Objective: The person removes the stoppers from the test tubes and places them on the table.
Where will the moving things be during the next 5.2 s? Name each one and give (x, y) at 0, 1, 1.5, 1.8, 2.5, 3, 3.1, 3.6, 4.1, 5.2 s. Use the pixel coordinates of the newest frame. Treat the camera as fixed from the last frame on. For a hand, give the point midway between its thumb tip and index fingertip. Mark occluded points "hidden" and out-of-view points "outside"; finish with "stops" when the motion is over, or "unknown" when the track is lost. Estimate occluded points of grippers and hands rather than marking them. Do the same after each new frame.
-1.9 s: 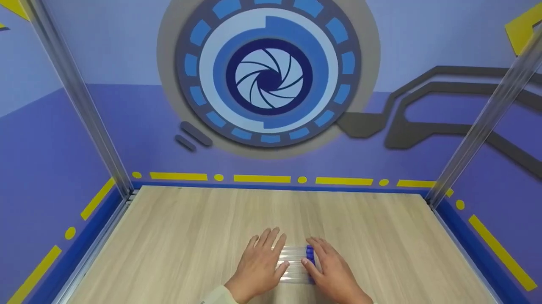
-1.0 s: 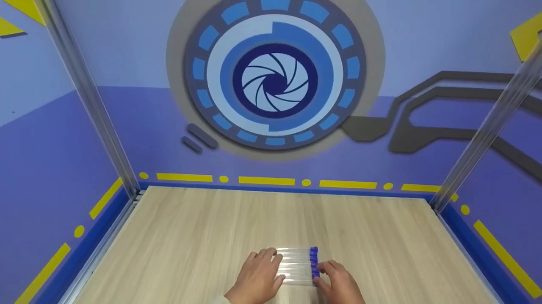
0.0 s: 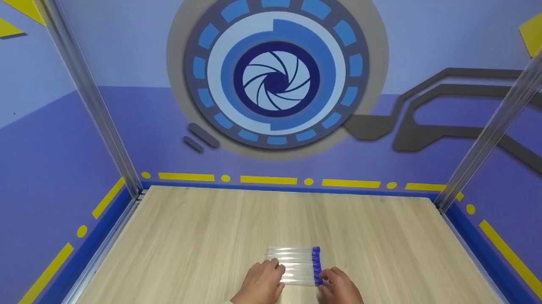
left hand: (285, 282) (283, 283) (282, 285) (282, 286) (288, 293) (291, 290) (291, 289) (292, 287) (294, 284) (297, 280)

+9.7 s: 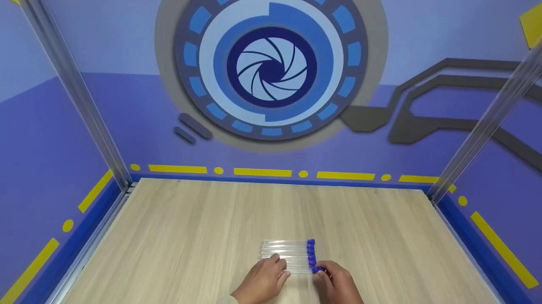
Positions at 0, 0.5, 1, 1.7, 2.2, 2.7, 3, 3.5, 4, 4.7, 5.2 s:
blue stopper: (317, 269) (320, 268) (321, 267) (323, 265) (325, 265) (326, 269) (326, 271) stops
right hand: (319, 271) (321, 270) (322, 271) (322, 269) (326, 269) (327, 273) (328, 275) stops

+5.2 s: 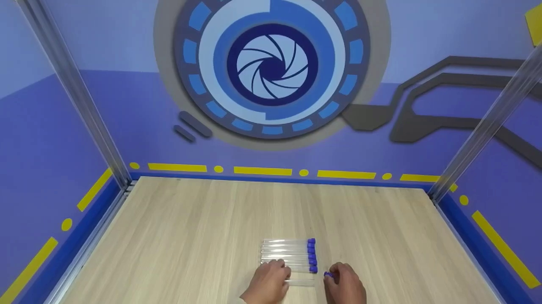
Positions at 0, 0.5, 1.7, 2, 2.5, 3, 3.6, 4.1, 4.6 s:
left hand: (289, 284) (289, 281) (286, 272) (287, 269) stops
right hand: (331, 278) (330, 276) (322, 273) (321, 272) (319, 271) stops

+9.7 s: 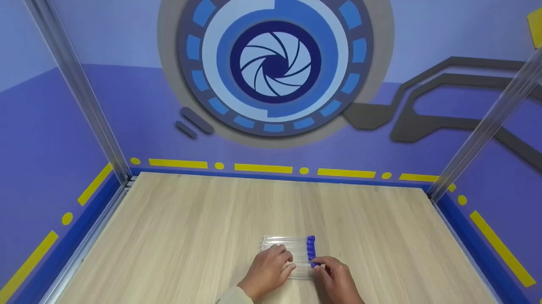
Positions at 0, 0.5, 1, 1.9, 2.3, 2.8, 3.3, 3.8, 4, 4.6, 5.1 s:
blue stopper: (314, 264) (315, 264) (317, 263) (320, 263) (321, 264) (321, 264) (322, 265) (323, 266) (323, 267) (325, 269) (325, 271)
right hand: (316, 267) (318, 267) (319, 266) (322, 266) (323, 266) (322, 266) (322, 267) (323, 269) (323, 269) (324, 272) (324, 274)

